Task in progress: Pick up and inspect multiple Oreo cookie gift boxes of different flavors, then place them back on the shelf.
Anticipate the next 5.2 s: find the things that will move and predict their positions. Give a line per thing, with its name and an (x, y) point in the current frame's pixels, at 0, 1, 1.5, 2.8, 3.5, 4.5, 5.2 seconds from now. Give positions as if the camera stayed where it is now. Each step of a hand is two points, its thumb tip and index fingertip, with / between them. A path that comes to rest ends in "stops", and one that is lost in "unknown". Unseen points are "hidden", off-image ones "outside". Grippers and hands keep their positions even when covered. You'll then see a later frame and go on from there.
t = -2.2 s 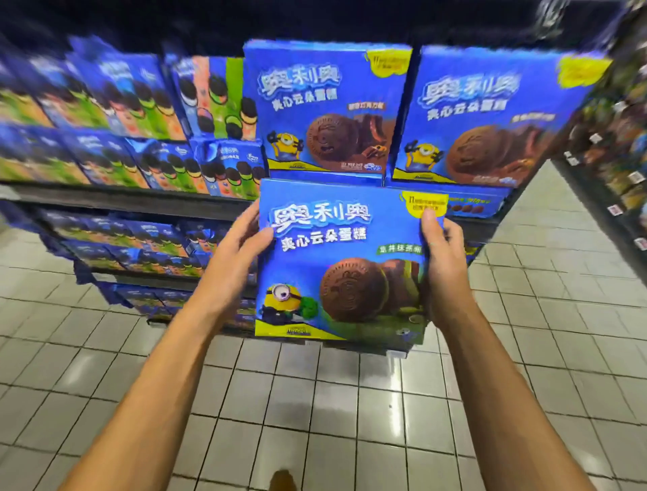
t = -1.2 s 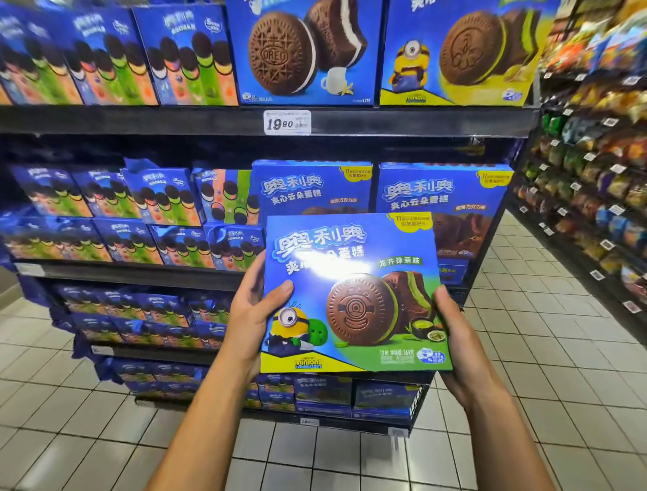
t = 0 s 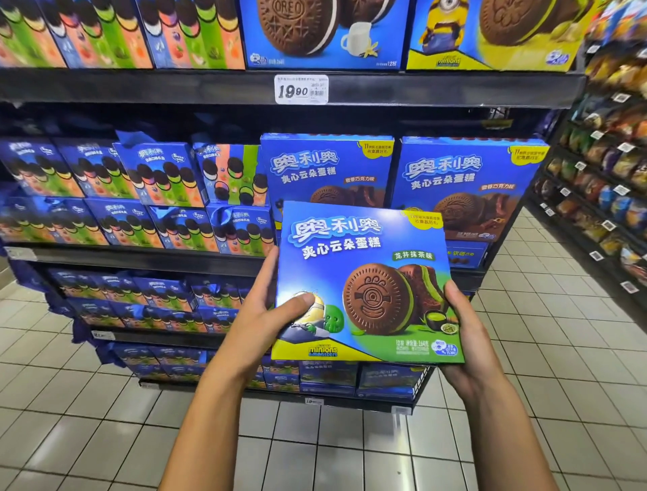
blue and green matcha Oreo cake box: (366, 283) (360, 285) (359, 290) (359, 260) (348, 249) (372, 231) (345, 217)
left hand: (313, 300)/(289, 246) (298, 310)/(280, 257) (288, 304)/(271, 259) (280, 312)/(265, 271) (277, 253)/(266, 220) (366, 263)/(344, 207) (294, 233)/(266, 192)
right hand: (439, 286)/(411, 285) (435, 288)/(417, 273) (441, 295)/(427, 268) (419, 314)/(420, 293) (423, 244)/(408, 241) (410, 247)/(381, 248) (423, 230)/(396, 221)

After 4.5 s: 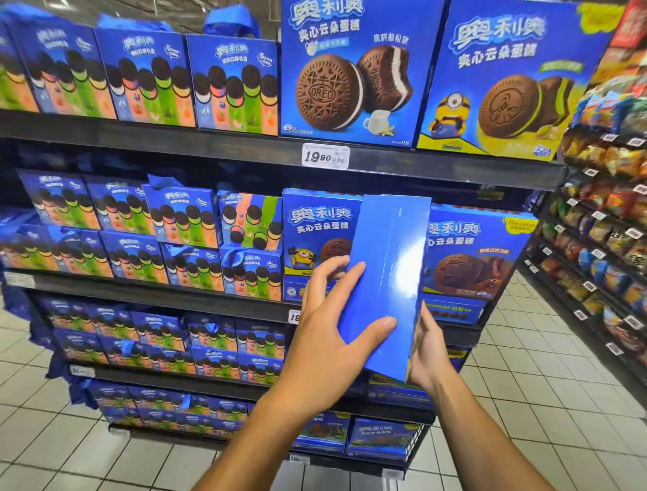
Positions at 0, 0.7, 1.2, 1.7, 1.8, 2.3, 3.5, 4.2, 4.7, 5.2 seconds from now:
blue and green matcha Oreo cake box: (384, 286) (361, 272) (364, 279) (369, 269) (362, 263) (328, 272) (362, 285) (375, 287) (379, 289) (386, 291)
left hand: (389, 321)/(368, 266) (319, 286)/(292, 245) (295, 294)/(297, 267) (357, 299)/(338, 249) (368, 294)/(332, 243) (262, 284)/(291, 279) (273, 286)/(284, 264) (309, 298)/(302, 264) (320, 294)/(301, 262) (335, 290)/(310, 258)
right hand: (415, 301)/(386, 300) (430, 287)/(404, 278) (457, 296)/(405, 284) (398, 275)/(382, 270) (386, 265)/(371, 263) (395, 283)/(398, 256) (443, 281)/(428, 265) (455, 276)/(425, 273) (455, 280)/(418, 286) (447, 292)/(416, 304)

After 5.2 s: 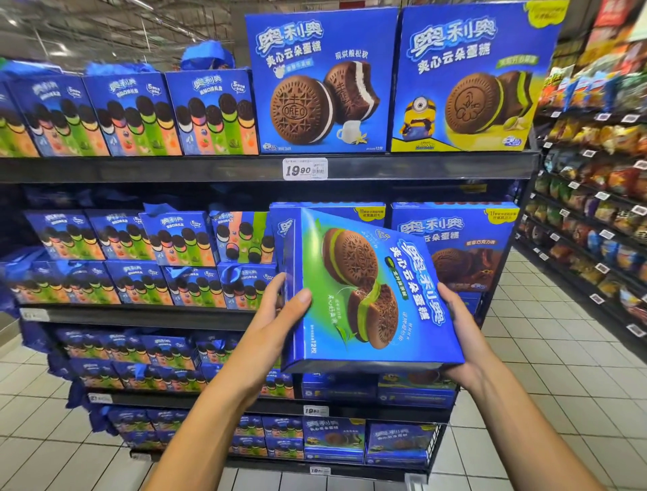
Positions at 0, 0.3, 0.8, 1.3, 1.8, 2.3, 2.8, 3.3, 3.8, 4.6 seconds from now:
blue and green matcha Oreo cake box: (369, 292) (371, 295) (370, 296) (366, 291) (374, 287) (363, 295) (358, 296) (360, 292) (350, 286) (350, 283)
left hand: (312, 294)/(294, 267) (329, 302)/(304, 266) (343, 290)/(314, 243) (308, 264)/(308, 230) (282, 263)/(298, 275) (293, 311)/(289, 304) (289, 329)/(288, 287) (291, 344)/(277, 274) (279, 317)/(281, 272) (275, 308)/(296, 298)
right hand: (431, 287)/(404, 301) (432, 293)/(406, 307) (420, 301)/(394, 311) (414, 298)/(393, 319) (441, 276)/(414, 285) (436, 285)/(425, 272) (439, 294)/(426, 264) (442, 312)/(431, 263) (433, 292)/(425, 257) (421, 280)/(386, 281)

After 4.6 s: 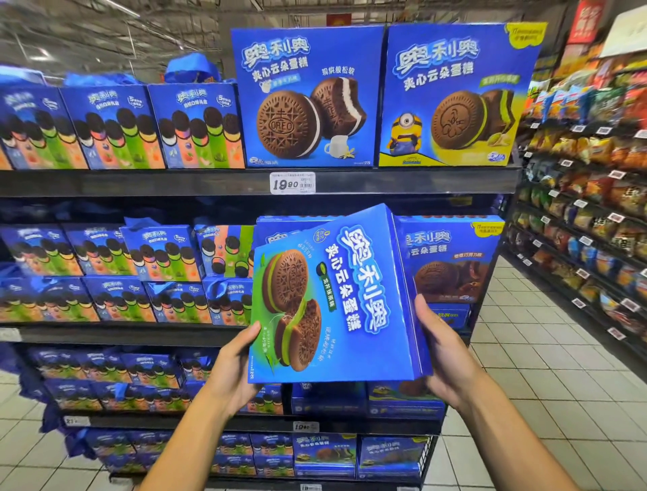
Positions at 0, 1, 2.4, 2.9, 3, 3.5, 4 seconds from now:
blue and green matcha Oreo cake box: (339, 301) (322, 337) (337, 388) (328, 422) (326, 415) (323, 383) (323, 381)
left hand: (262, 327)/(284, 316) (247, 362)/(275, 345) (278, 388)/(283, 369) (282, 418)/(286, 407) (280, 412)/(287, 404) (282, 377)/(288, 372) (283, 376)/(291, 374)
right hand: (410, 299)/(376, 297) (371, 331)/(370, 295) (373, 409)/(380, 385) (360, 440)/(363, 420) (358, 429)/(361, 411) (351, 389)/(360, 380) (352, 382)/(350, 379)

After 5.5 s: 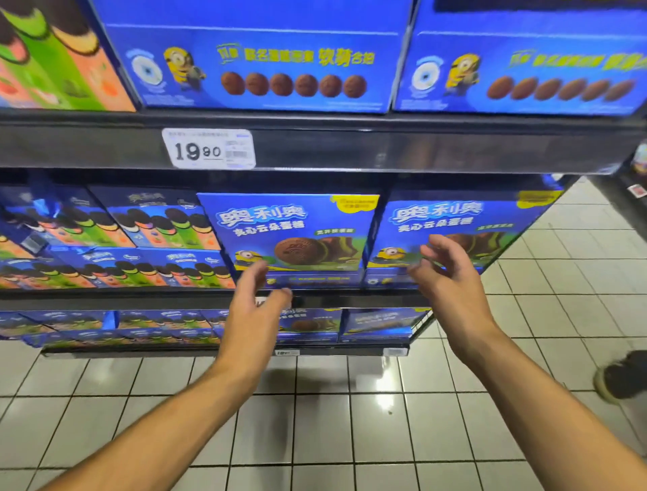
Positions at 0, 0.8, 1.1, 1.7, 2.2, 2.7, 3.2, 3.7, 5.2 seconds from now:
blue and green matcha Oreo cake box: (457, 229) (436, 230) (434, 234) (431, 296) (262, 335) outside hidden hidden hidden
left hand: (296, 289)/(287, 262) (413, 249)/(397, 223) (407, 263)/(408, 233) (417, 369)/(382, 283) unknown
right hand: (418, 267)/(428, 239) (500, 240)/(509, 226) (506, 249)/(521, 234) (534, 319)/(578, 288) unknown

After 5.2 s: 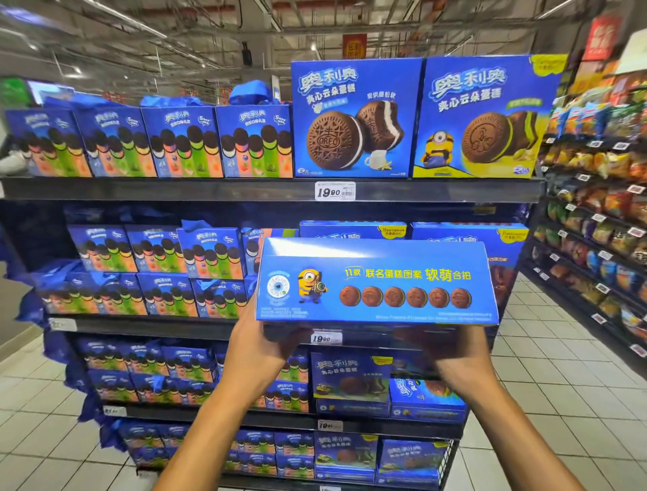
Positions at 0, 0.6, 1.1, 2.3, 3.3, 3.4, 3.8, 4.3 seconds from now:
blue and green matcha Oreo cake box: (376, 286) (368, 293) (367, 304) (382, 318) (378, 300) (378, 300) (388, 298) (346, 310)
left hand: (316, 332)/(298, 293) (312, 331)/(277, 272) (312, 321)/(295, 279) (306, 294)/(326, 306) (319, 319)/(317, 291) (322, 319)/(316, 289) (371, 313)/(354, 282) (287, 321)/(307, 308)
right hand: (416, 356)/(409, 319) (402, 323)/(423, 277) (415, 310)/(416, 283) (453, 282)/(421, 295) (462, 298)/(418, 296) (461, 298)/(417, 297) (401, 299)/(396, 290) (405, 314)/(410, 283)

